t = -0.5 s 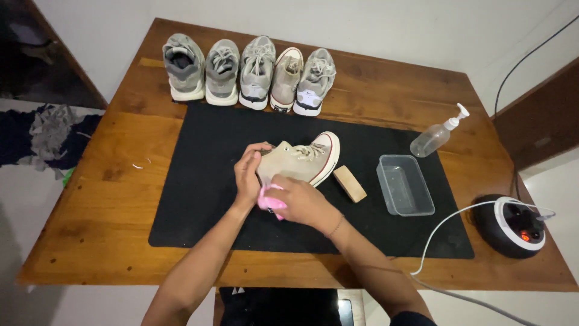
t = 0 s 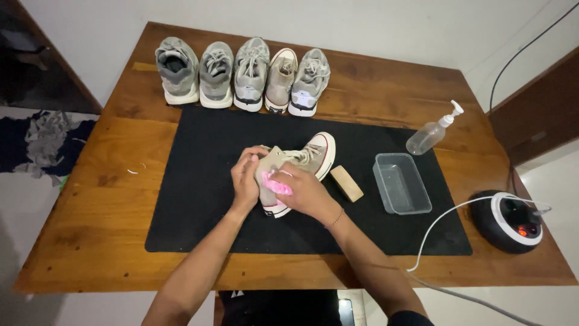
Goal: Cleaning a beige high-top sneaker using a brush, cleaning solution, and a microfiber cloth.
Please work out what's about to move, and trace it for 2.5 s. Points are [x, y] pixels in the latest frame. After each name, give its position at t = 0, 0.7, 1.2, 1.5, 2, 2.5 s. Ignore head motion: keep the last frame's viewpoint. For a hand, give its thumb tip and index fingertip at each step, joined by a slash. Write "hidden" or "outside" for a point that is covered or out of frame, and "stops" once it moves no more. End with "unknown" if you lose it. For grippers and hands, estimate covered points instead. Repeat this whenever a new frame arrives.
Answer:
pink microfiber cloth: [276, 184] [346, 128] [356, 136] stops
wooden shoe brush: [346, 183] [346, 183] [349, 177] [351, 174] [393, 177] [403, 157]
left hand: [255, 155]/[264, 166] [268, 159]/[269, 172] [266, 159]/[267, 172] [264, 160]/[261, 174] [277, 167]/[274, 176] [271, 168]/[273, 178]
right hand: [273, 190]/[270, 179] [345, 130]/[351, 123] [342, 163]/[347, 151] [347, 182]/[355, 172] [393, 182]/[393, 172] [392, 165]/[401, 154]

